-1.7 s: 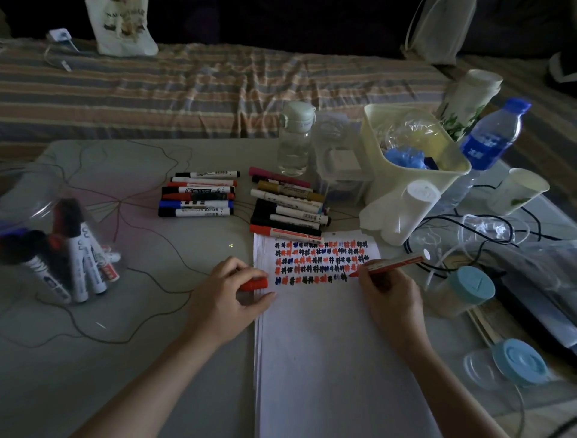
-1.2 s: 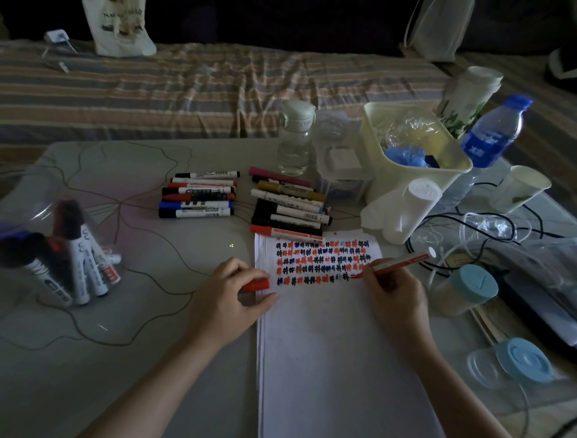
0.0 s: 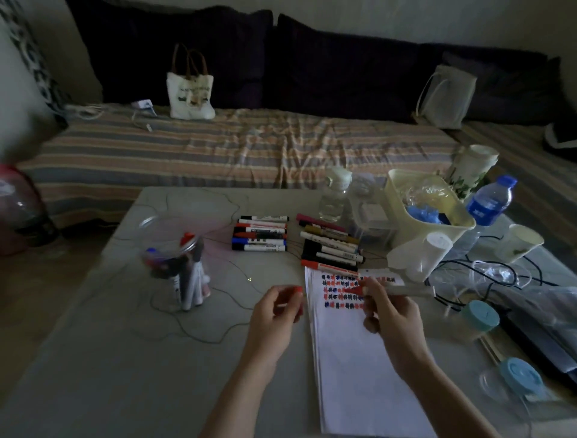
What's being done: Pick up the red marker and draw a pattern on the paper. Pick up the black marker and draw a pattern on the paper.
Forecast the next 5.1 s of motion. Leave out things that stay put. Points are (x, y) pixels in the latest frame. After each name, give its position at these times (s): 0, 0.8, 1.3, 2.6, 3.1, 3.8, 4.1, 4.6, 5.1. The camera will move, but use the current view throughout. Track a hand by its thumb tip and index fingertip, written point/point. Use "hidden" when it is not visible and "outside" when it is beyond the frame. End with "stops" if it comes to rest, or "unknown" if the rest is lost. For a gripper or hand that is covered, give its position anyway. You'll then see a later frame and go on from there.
white-barrel red marker: (392, 291) (329, 302) (325, 305) (126, 220) hidden hidden hidden hidden hidden
red marker cap: (293, 292) (286, 300) (284, 301) (85, 199) hidden hidden hidden hidden hidden
slim white-barrel black marker: (260, 247) (260, 247) (260, 247) (260, 247) (260, 247) (255, 248) (256, 264) (279, 282) (314, 303)
small black marker cap: (238, 247) (238, 247) (238, 247) (238, 247) (238, 247) (238, 248) (238, 264) (262, 272) (300, 290)
left hand: (299, 293)/(301, 291) (271, 296)/(276, 296) (277, 298)/(278, 300) (108, 205)/(82, 189) (178, 222)/(166, 236) (249, 303)/(247, 295) (249, 302)/(249, 289) (251, 292)/(248, 280) (295, 290)/(306, 286)
right hand: (368, 285)/(360, 295) (301, 298)/(297, 303) (298, 296)/(293, 307) (240, 289)/(238, 278) (286, 308)/(281, 301) (270, 267)/(266, 247) (263, 279)/(269, 261) (283, 288)/(283, 289) (317, 313)/(312, 326)

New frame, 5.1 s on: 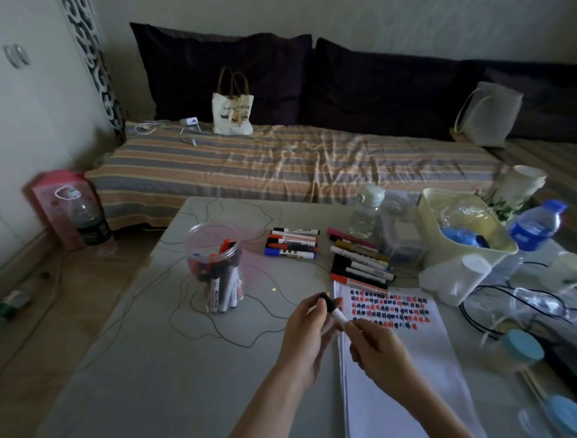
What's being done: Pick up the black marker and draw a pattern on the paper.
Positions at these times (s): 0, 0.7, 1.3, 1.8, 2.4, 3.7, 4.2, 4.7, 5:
slim white-barrel black marker: (341, 317) (359, 344) (442, 325) (461, 320) (452, 319) (451, 317) (421, 317) (381, 309) (366, 309)
small black marker cap: (327, 303) (289, 304) (337, 311) (340, 312) (340, 312) hidden (341, 311) (335, 305) (327, 303)
left hand: (323, 303)/(333, 299) (288, 299)/(293, 297) (341, 316)/(354, 307) (364, 338)/(350, 317) (364, 339)/(351, 317) (341, 315)/(344, 306) (333, 309)/(330, 303) (331, 305)/(330, 299) (326, 302)/(327, 298)
right hand: (344, 326)/(339, 340) (356, 356)/(357, 355) (428, 332)/(430, 309) (428, 313)/(430, 317) (428, 317)/(428, 328) (428, 318)/(430, 326) (401, 309)/(390, 316) (364, 300)/(353, 309) (348, 300)/(344, 313)

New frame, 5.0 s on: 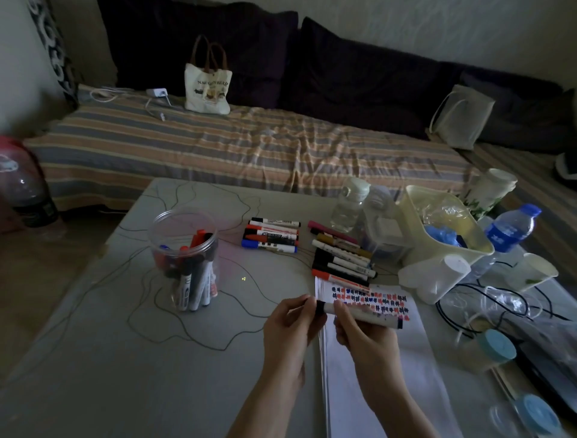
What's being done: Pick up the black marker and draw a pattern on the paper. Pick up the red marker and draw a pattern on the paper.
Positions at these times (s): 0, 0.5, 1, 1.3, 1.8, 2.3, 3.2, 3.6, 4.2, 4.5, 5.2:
slim white-barrel black marker: (362, 314) (368, 311) (338, 288) (343, 268) hidden hidden hidden hidden hidden hidden hidden
small black marker cap: (320, 307) (327, 305) (319, 283) hidden hidden hidden hidden hidden hidden hidden hidden
black-barrel red marker: (272, 239) (272, 239) (272, 239) (272, 239) (267, 238) (273, 243) (367, 353) (437, 305) (439, 319) (431, 317) (432, 318)
long red marker cap: (255, 238) (255, 238) (255, 238) (255, 238) (253, 236) (261, 243) (284, 297) (318, 314) stops
left hand: (313, 302)/(314, 298) (320, 301)/(318, 296) (297, 303)/(289, 287) (255, 305)/(255, 295) (254, 304)/(255, 298) (255, 304)/(255, 298) (281, 285)/(291, 290) (326, 317)/(325, 312) (330, 321)/(326, 312) (327, 322)/(325, 312) (325, 323)/(324, 312)
right hand: (338, 302)/(334, 315) (344, 297)/(336, 309) (345, 293)/(343, 287) (351, 269)/(351, 260) (271, 243)/(271, 230) (270, 243)/(276, 235) (361, 349)/(357, 331) (421, 322)/(424, 302) (418, 314)/(414, 319) (410, 315)/(409, 323) (409, 318)/(410, 328)

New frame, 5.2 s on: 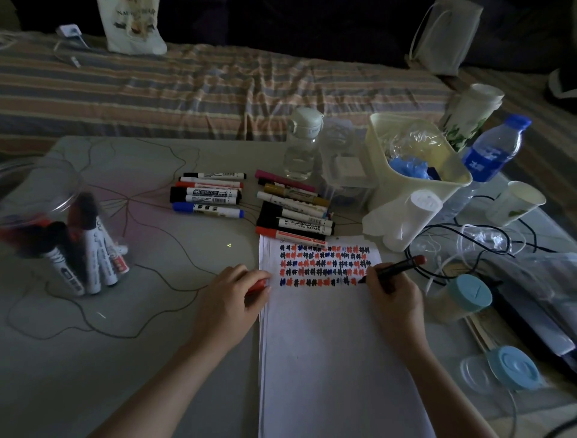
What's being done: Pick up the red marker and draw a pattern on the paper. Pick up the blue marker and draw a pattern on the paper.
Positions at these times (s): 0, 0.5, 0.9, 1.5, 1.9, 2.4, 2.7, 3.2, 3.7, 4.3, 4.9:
black-barrel red marker: (395, 269) (403, 265) (334, 279) (283, 269) (269, 270) (277, 236) (298, 203) (303, 210) stops
long red marker cap: (261, 284) (252, 273) (235, 278) (226, 270) (229, 270) (251, 231) (283, 202) stops
white-barrel blue marker: (209, 210) (209, 210) (209, 210) (209, 210) (209, 210) (209, 210) (209, 210) (214, 212) (247, 278) (326, 309) (403, 269)
blue marker cap: (182, 208) (182, 208) (182, 208) (182, 208) (182, 208) (182, 208) (182, 208) (191, 208) (233, 261) (244, 274) (246, 274)
left hand: (269, 290)/(268, 277) (258, 272)/(264, 267) (229, 277)/(228, 268) (215, 268)/(225, 266) (221, 267)/(229, 264) (228, 263)/(218, 230) (206, 272)/(194, 240) (206, 272)/(194, 240) (208, 247)/(228, 251) (252, 277)/(253, 279) (285, 291)/(273, 275)
right hand: (369, 272)/(370, 283) (375, 263)/(373, 268) (308, 274)/(303, 283) (260, 259)/(255, 279) (240, 265)/(238, 277) (277, 246)/(273, 240) (305, 206)/(311, 199) (208, 214)/(217, 202) (242, 291)/(235, 304) (317, 314)/(312, 296) (381, 271)/(379, 254)

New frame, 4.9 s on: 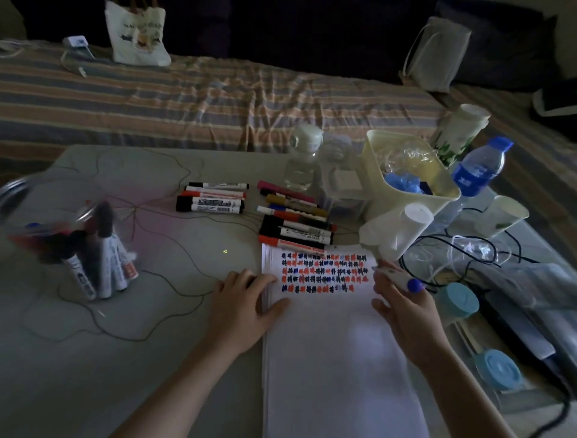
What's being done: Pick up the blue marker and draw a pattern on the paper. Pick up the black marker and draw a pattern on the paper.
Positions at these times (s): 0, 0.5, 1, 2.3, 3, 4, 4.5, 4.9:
white-barrel blue marker: (398, 277) (397, 279) (396, 280) (371, 271) (273, 282) (297, 222) (292, 230) (292, 230)
blue marker cap: (249, 281) (253, 280) (253, 280) (248, 296) (215, 282) (276, 217) (270, 223) (270, 223)
left hand: (287, 297)/(275, 281) (290, 304)/(276, 283) (291, 303)/(276, 283) (261, 294)/(268, 271) (226, 279)/(225, 265) (205, 283)/(197, 257) (211, 293)/(203, 268) (218, 302)/(210, 279)
right hand: (378, 279)/(375, 262) (370, 276)/(369, 294) (367, 279)/(368, 294) (337, 268)/(334, 273) (249, 273)/(242, 287) (302, 226)/(305, 216) (228, 216)/(216, 193) (218, 204)/(221, 194)

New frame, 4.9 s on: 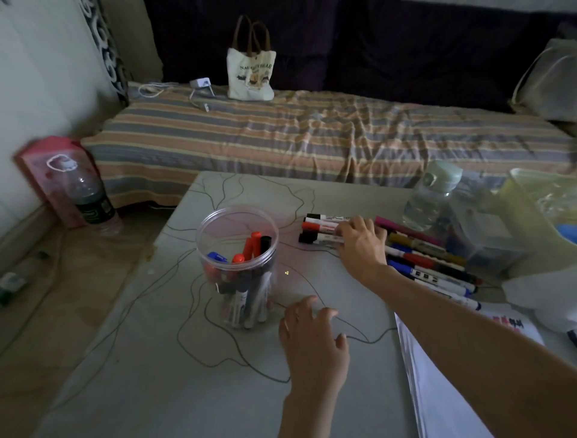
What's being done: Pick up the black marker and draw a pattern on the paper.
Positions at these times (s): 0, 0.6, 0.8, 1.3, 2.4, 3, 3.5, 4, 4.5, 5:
thick white-barrel black marker: (326, 238) (398, 334) (426, 343) (538, 389) outside outside outside outside outside (502, 364)
large black marker cap: (307, 237) (384, 313) (413, 323) (404, 331) (402, 346) (403, 344) (404, 345) (403, 344) (388, 329) (375, 328)
left hand: (348, 349)/(341, 323) (377, 303)/(396, 298) (408, 311)/(426, 312) (426, 333)/(425, 331) (439, 355)/(418, 337) (438, 355)/(418, 336) (442, 356)/(417, 335) (439, 353)/(418, 334) (412, 321)/(414, 317) (365, 318)/(386, 335)
right hand: (339, 240)/(340, 229) (396, 344)/(389, 357) (427, 355)/(414, 368) (523, 387)/(520, 371) (547, 351)/(541, 361) (538, 355)/(540, 370) (541, 355)/(542, 368) (542, 354)/(544, 369) (540, 352)/(542, 357) (452, 339)/(431, 350)

